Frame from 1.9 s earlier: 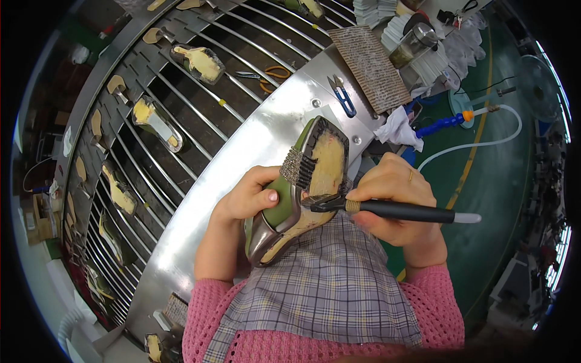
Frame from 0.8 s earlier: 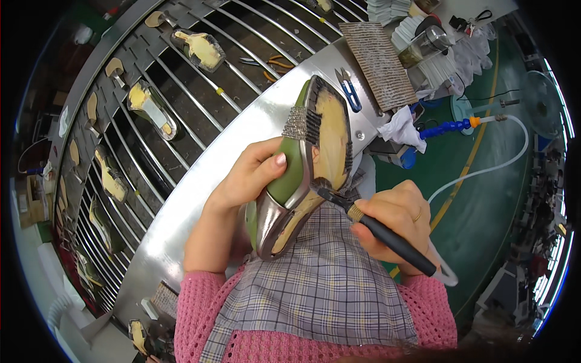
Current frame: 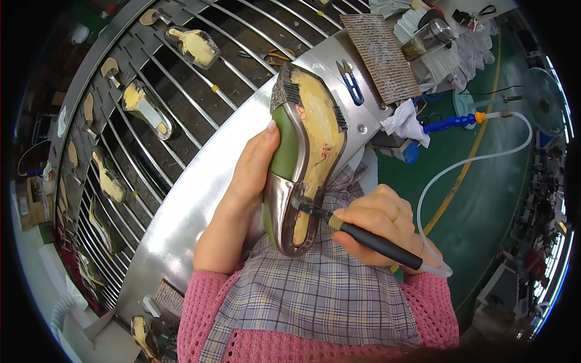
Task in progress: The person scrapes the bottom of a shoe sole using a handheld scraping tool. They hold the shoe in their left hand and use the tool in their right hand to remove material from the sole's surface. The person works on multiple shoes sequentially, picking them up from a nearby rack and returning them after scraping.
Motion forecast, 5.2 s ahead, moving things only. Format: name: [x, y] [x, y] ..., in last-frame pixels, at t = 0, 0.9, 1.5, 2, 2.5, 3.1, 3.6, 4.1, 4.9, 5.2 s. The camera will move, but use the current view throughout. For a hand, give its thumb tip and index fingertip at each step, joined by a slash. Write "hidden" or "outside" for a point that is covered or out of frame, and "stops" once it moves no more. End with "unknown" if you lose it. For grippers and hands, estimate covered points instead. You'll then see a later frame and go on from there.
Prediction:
green and silver shoe on a last: [304, 159] [308, 150] [316, 153] [327, 169] [331, 174] [324, 153] [318, 151] [295, 139] [324, 114] [333, 113]
black brush tool with hose: [358, 233] [359, 235] [368, 214] [357, 175] [405, 140] [411, 165] [429, 107] [378, 79] [406, 119] [405, 118]
white rectangular pad: hidden hidden hidden hidden hidden hidden hidden [347, 98] [363, 123] [364, 118]
left hand: [268, 122]/[302, 126] [273, 109]/[308, 118] [289, 110]/[318, 114] [328, 133]/[350, 145] [323, 130]/[347, 137] [302, 118]/[330, 122] [289, 118]/[314, 120] [269, 111]/[303, 115] [287, 91]/[324, 89] [296, 88]/[329, 85]
right hand: [331, 233]/[343, 215] [331, 242]/[340, 220] [340, 227]/[343, 212] [346, 205]/[350, 197] [388, 148]/[387, 138] [390, 147]/[394, 141] [415, 106]/[413, 106] [368, 76]/[367, 82] [408, 112]/[390, 118] [396, 114]/[387, 117]

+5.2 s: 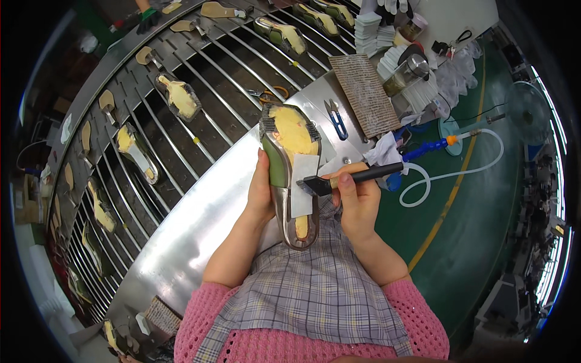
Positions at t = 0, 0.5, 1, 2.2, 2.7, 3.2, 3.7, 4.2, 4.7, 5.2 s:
green and silver shoe on a last: [290, 172] [294, 170] [247, 119] [235, 63] stops
black brush tool with hose: [350, 178] [352, 197] [381, 156] hidden hidden [377, 154] [355, 132] [367, 123] [343, 126] [356, 122]
white rectangular pad: [304, 185] [307, 182] [249, 114] [238, 61] stops
small stack of white pads: [303, 154] [303, 154] [303, 154] [303, 154] [303, 154] [303, 154] [303, 154] [303, 154] [330, 126] [333, 122]
left hand: [260, 150]/[291, 144] [262, 147]/[292, 145] [223, 108]/[255, 100] unknown
right hand: [340, 175]/[335, 177] [323, 200]/[336, 191] [365, 151]/[370, 151] [371, 155]/[370, 152] [378, 156]/[379, 151] [386, 155]/[388, 148] [347, 134]/[352, 124] [348, 129]/[357, 118] [329, 132]/[337, 120] [350, 122]/[350, 115]

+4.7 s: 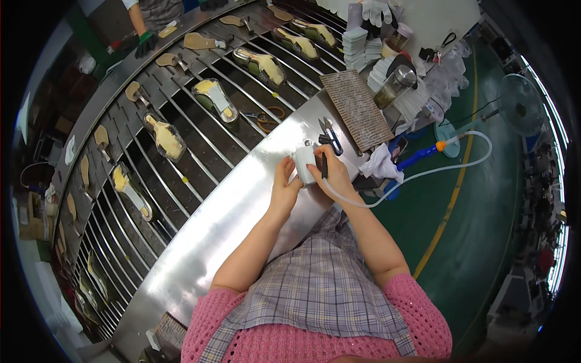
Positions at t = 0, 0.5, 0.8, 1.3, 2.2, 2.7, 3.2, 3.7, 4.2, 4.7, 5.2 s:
green and silver shoe on a last: [296, 44] [296, 44] [296, 44] [303, 55] [248, 153] [277, 206] [283, 204] [284, 204] [287, 199] [289, 197] [292, 197]
black brush tool with hose: [324, 158] [337, 153] [340, 160] [335, 169] [347, 164] [330, 194] [330, 191] [333, 176] [334, 180] [331, 187] [333, 185]
small stack of white pads: [306, 165] [313, 153] stops
left hand: [300, 181]/[289, 157] [280, 157]/[269, 125] [285, 97]/[281, 70] [295, 65]/[303, 45] [243, 165]/[230, 134] [302, 222]/[282, 191] [304, 218]/[285, 188] [306, 223]/[284, 193] [308, 218]/[288, 191] [311, 218]/[290, 190] [311, 222]/[283, 191]
right hand: [311, 166]/[318, 153] [330, 154]/[330, 146] [334, 158]/[333, 153] [329, 169]/[332, 159] [340, 161]/[338, 162] [312, 194]/[320, 189] [317, 190]/[320, 188] [321, 177]/[326, 169] [322, 183]/[326, 175] [321, 189]/[324, 181] [322, 189]/[325, 182]

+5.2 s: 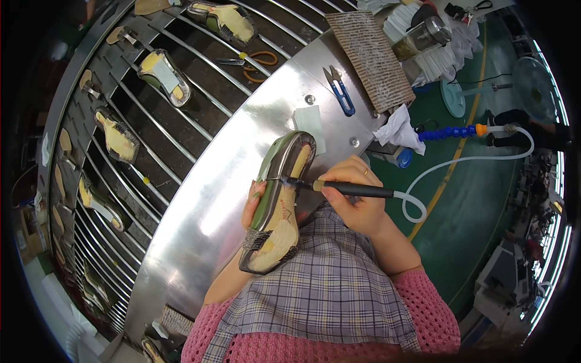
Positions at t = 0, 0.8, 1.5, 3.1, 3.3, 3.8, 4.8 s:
green and silver shoe on a last: [277, 202] [282, 199] [291, 195] [312, 177] [312, 176] [308, 170] [273, 141]
black brush tool with hose: [337, 187] [345, 184] [348, 246] [364, 242] [375, 223] [358, 251] [401, 189]
left hand: [306, 219]/[266, 187] [310, 208]/[267, 191] [316, 201]/[276, 177] [326, 170]/[295, 135] [326, 170]/[297, 134] [312, 159]/[295, 125] [274, 160]/[271, 131]
right hand: [320, 192]/[325, 183] [329, 186]/[333, 180] [331, 244]/[340, 227] [341, 241]/[351, 228] [347, 227]/[361, 216] [335, 242]/[344, 233] [385, 191]/[388, 180]

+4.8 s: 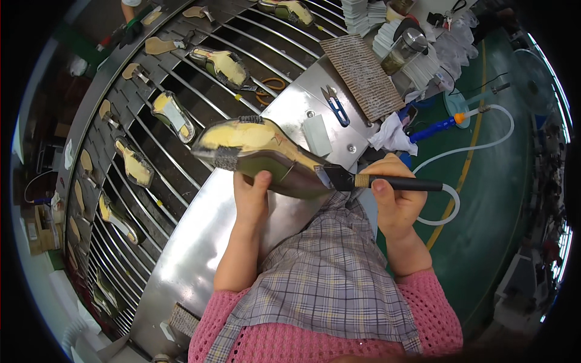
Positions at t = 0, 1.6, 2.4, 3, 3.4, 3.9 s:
green and silver shoe on a last: [265, 156] [300, 189] [306, 185] [309, 173] [314, 163] [319, 163]
black brush tool with hose: [381, 181] [377, 190] [381, 185] [378, 192] [370, 205] [386, 171]
left hand: [264, 171]/[266, 149] [292, 193]/[303, 178] [298, 180]/[307, 175] [297, 152]/[311, 157] [289, 129]/[311, 134] [294, 129]/[315, 134]
right hand: [364, 185]/[367, 175] [349, 201]/[359, 185] [358, 191]/[366, 175] [356, 194]/[367, 180] [351, 198]/[361, 186] [367, 171]/[378, 155]

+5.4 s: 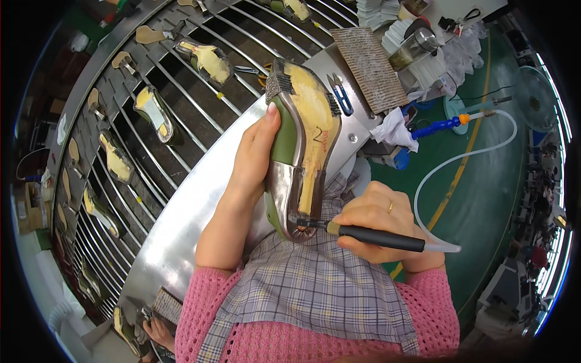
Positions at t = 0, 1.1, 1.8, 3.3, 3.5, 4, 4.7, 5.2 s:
green and silver shoe on a last: [301, 151] [319, 165] [321, 165] [297, 146] [261, 132] [284, 117] [321, 110] [324, 114]
black brush tool with hose: [358, 233] [361, 177] [394, 141] [428, 51] [409, 71] [354, 84] [393, 105] [390, 124]
white rectangular pad: hidden hidden hidden hidden hidden [333, 101] [352, 113] [336, 123]
left hand: [267, 108]/[294, 109] [304, 113]/[333, 123] [309, 111]/[339, 119] [260, 111]/[299, 116] [228, 107]/[276, 108] [251, 89]/[299, 85] [291, 77]/[322, 79] [292, 77]/[321, 78]
right hand: [334, 236]/[343, 219] [347, 205]/[346, 195] [377, 152]/[379, 139] [422, 45]/[410, 43] [400, 67]/[398, 68] [348, 79]/[345, 87] [391, 100]/[377, 107] [366, 128]/[378, 117]

